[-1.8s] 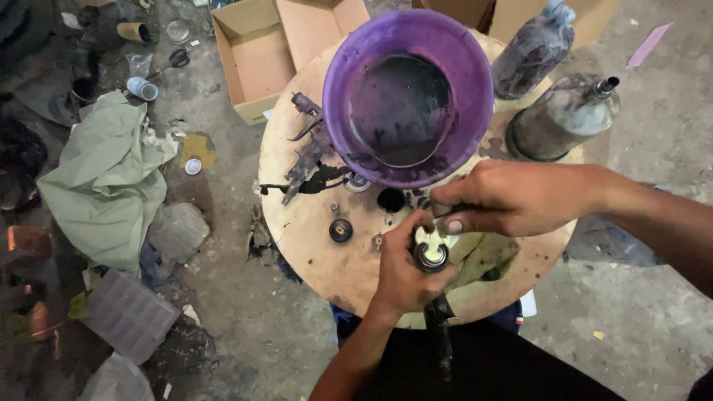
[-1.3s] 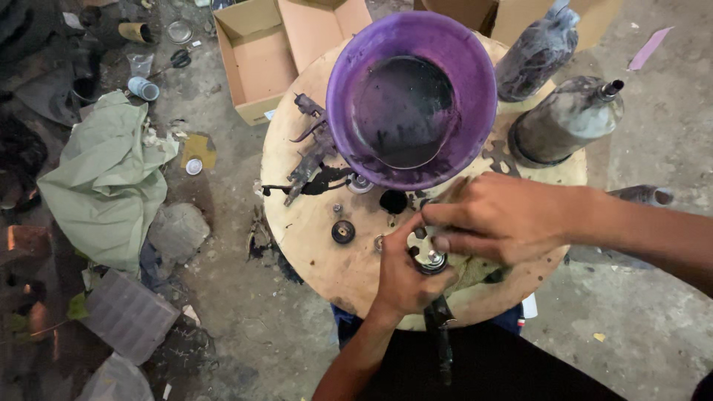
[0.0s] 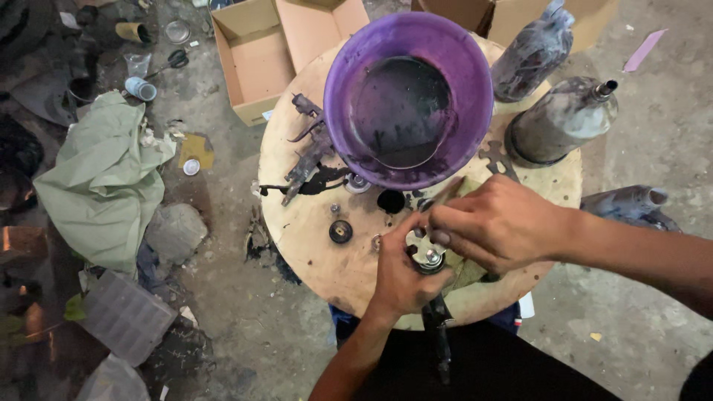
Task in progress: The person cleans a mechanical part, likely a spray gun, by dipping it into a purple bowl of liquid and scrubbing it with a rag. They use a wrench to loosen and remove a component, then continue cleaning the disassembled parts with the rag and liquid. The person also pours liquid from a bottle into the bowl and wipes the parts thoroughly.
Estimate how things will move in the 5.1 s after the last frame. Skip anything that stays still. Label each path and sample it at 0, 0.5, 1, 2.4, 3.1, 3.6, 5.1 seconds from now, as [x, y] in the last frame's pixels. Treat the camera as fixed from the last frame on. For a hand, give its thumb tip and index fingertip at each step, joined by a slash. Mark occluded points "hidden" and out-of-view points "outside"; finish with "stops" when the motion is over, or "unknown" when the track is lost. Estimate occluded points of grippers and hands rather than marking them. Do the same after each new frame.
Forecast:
black spray gun: [432, 294] [437, 299] [440, 301] [346, 260] [367, 238] [411, 212] [421, 208]
flat silver wrench: [428, 246] [438, 256] [443, 256] [467, 246] stops
round black air cap: [341, 232] [341, 232] [341, 232] hidden [482, 122] [414, 176] [411, 173]
left hand: [448, 268]/[440, 236] [472, 274]/[439, 246] [480, 274]/[437, 247] [359, 219]/[341, 201] [385, 194]/[365, 171] [435, 166]/[419, 138] [444, 158]/[422, 137]
right hand: [443, 242]/[449, 231] [445, 284]/[451, 233] [446, 279]/[462, 242] [367, 258]/[363, 244] [482, 137]/[473, 105] [444, 172]/[403, 138] [406, 186]/[402, 121]

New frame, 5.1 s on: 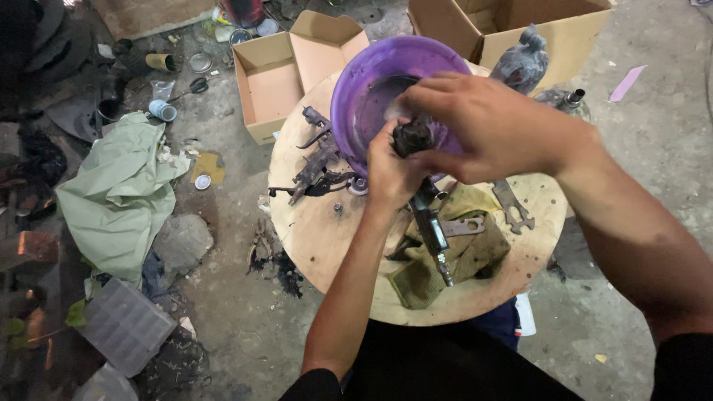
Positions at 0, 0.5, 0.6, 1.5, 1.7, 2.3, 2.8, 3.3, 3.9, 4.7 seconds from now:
black spray gun: [421, 198] [425, 194] [422, 197] [419, 153] [417, 154] [407, 140] [433, 183] [435, 172] [402, 152] [390, 165]
round black air cap: [411, 136] [418, 134] [414, 129] [433, 105] [435, 103] hidden hidden [409, 134] [397, 106] [397, 121]
paint-stained metal spray gun cup: [563, 109] [563, 109] [563, 109] [563, 109] [563, 109] [563, 109] [563, 109] [553, 126] [555, 142] [513, 148]
left hand: [442, 153]/[422, 134] [445, 154]/[432, 123] [444, 148]/[433, 119] [432, 144]/[422, 115] [433, 144]/[419, 117] [441, 146]/[413, 114] [398, 149]/[424, 151] [432, 172]/[429, 164] [402, 144]/[395, 132] [398, 151]/[391, 141]
right hand: [407, 161]/[404, 106] [419, 162]/[416, 117] [422, 158]/[420, 121] [436, 129]/[426, 90] [432, 123]/[436, 89] [432, 104]/[437, 100] [457, 108]/[438, 104] [526, 168]/[588, 128] [533, 176]/[589, 125] [514, 184]/[542, 124]

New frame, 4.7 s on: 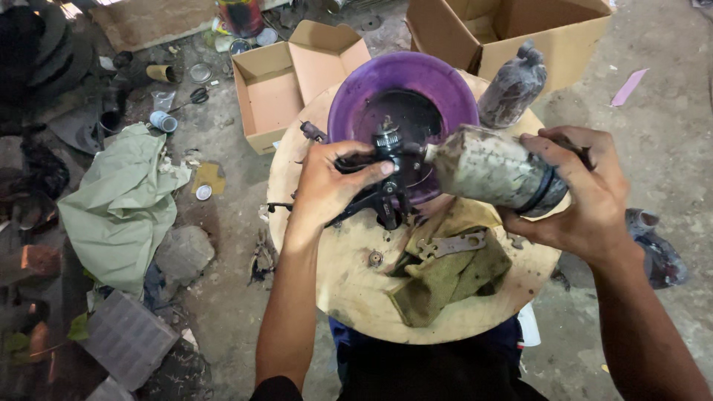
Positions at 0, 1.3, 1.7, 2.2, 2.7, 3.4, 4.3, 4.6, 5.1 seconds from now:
black spray gun: [381, 183] [377, 186] [382, 191] [384, 192] [389, 199] [391, 207] [388, 212] [389, 219] [406, 233]
round black air cap: [387, 138] [376, 141] [382, 147] [384, 150] [389, 157] [391, 163] [386, 169] [390, 176] [398, 185]
paint-stained metal spray gun cup: [498, 170] [500, 176] [500, 174] [499, 185] [510, 192] [519, 193] [512, 203] [523, 208] [546, 177]
left hand: [388, 169]/[381, 158] [377, 175]/[374, 165] [384, 180]/[379, 169] [384, 180]/[381, 170] [392, 193]/[385, 180] [398, 196]/[392, 184] [389, 203]/[385, 188] [397, 215]/[384, 205] [413, 213]/[407, 181]
right hand: [506, 200]/[530, 141] [550, 227]/[551, 161] [555, 225]/[563, 128] [599, 190]/[530, 151] [619, 198]/[558, 157] [632, 198]/[576, 171] [591, 253]/[578, 157] [627, 204]/[556, 186] [619, 179]/[603, 155]

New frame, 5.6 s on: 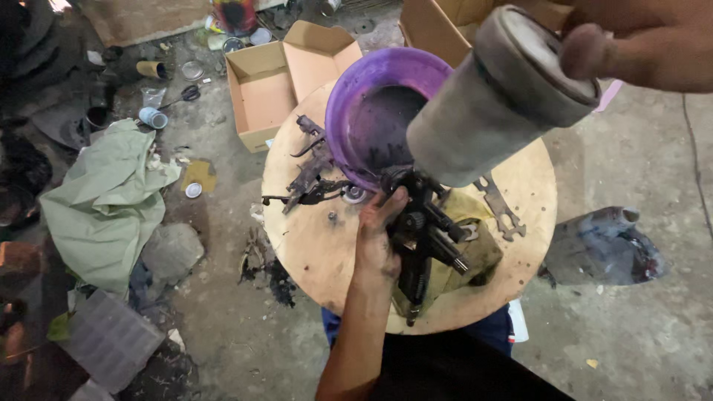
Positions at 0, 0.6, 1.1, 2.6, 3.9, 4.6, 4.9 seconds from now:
black spray gun: [414, 228] [407, 219] [398, 218] [392, 215] [448, 207] [518, 218] [515, 218]
paint-stained metal spray gun cup: [498, 100] [481, 100] [459, 102] [497, 188] [511, 89] [545, 135] [535, 140]
left hand: [405, 192]/[410, 175] [396, 185]/[401, 172] [385, 185]/[390, 173] [413, 180]/[385, 180] [418, 183]/[420, 173] [497, 222]/[485, 198] [492, 223]/[483, 198]
right hand: [550, 96]/[523, 25] [504, 97]/[483, 38] [496, 104]/[477, 25] [519, 182]/[528, 145] [473, 238]/[490, 199] [541, 225]/[566, 211] [539, 224]/[558, 208]

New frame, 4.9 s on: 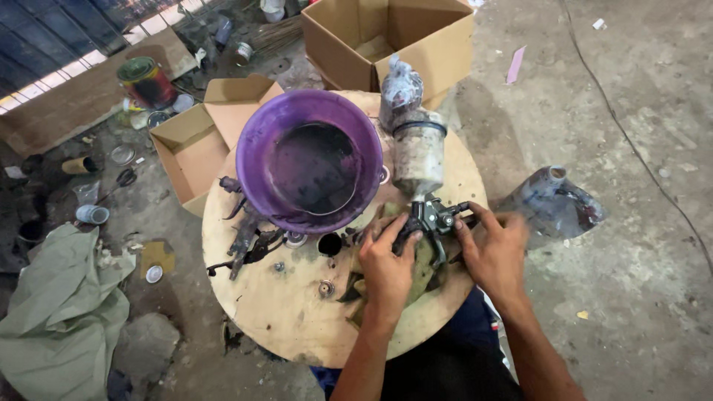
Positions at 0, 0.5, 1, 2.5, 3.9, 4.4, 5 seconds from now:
black spray gun: [439, 223] [455, 228] [431, 301] stops
paint-stained metal spray gun cup: [419, 154] [447, 155] [393, 180] stops
grey spray gun body: [243, 228] [243, 228] [251, 210] [261, 315] [275, 302] [310, 287] [306, 288]
small metal nozzle: [280, 267] [280, 267] [280, 267] hidden [278, 242] [282, 248] [285, 249]
left hand: [417, 235]/[402, 213] [391, 249]/[378, 229] [267, 222]/[244, 203] [298, 291]/[245, 258] [304, 260]/[271, 243] [335, 251]/[309, 232] [332, 253]/[309, 231]
right hand: [462, 222]/[474, 202] [457, 221]/[464, 209] [297, 290]/[298, 277] [268, 304]/[248, 282] [293, 232]/[274, 227] [305, 241]/[280, 240] [310, 261]/[284, 254]

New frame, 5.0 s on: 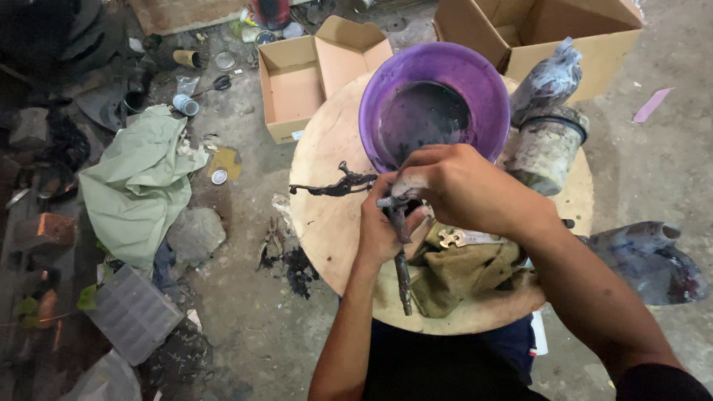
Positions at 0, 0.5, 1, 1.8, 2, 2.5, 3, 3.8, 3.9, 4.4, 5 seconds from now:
flat silver wrench: [470, 237] [470, 237] [470, 237] [470, 237] [470, 237] [470, 237] [482, 227] [435, 193] [432, 193] [507, 137] hidden
grey spray gun body: [399, 232] [398, 228] [400, 228] [402, 228] [403, 230] [401, 226] [396, 227] [406, 236] [405, 238] [398, 228] [375, 232]
small metal nozzle: [401, 186] [398, 188] [398, 191] [402, 187] [403, 187] [405, 185] [399, 190] [417, 201] [417, 203] [392, 194] [368, 199]
left hand: [428, 209]/[411, 181] [425, 206]/[405, 178] [427, 208]/[405, 173] [428, 210]/[409, 173] [429, 210]/[411, 173] [427, 204]/[406, 170] [424, 206]/[406, 175] [439, 220]/[425, 185] [436, 216]/[420, 181] [412, 200]/[395, 176] [400, 211]/[381, 182]
right hand: [421, 205]/[400, 189] [413, 215]/[412, 183] [408, 200]/[414, 182] [410, 201]/[421, 184] [412, 197]/[428, 181] [421, 192]/[439, 189] [477, 243]/[468, 225] [436, 185]/[437, 203] [436, 188]/[438, 208] [473, 181]/[474, 181] [450, 285]/[445, 237]

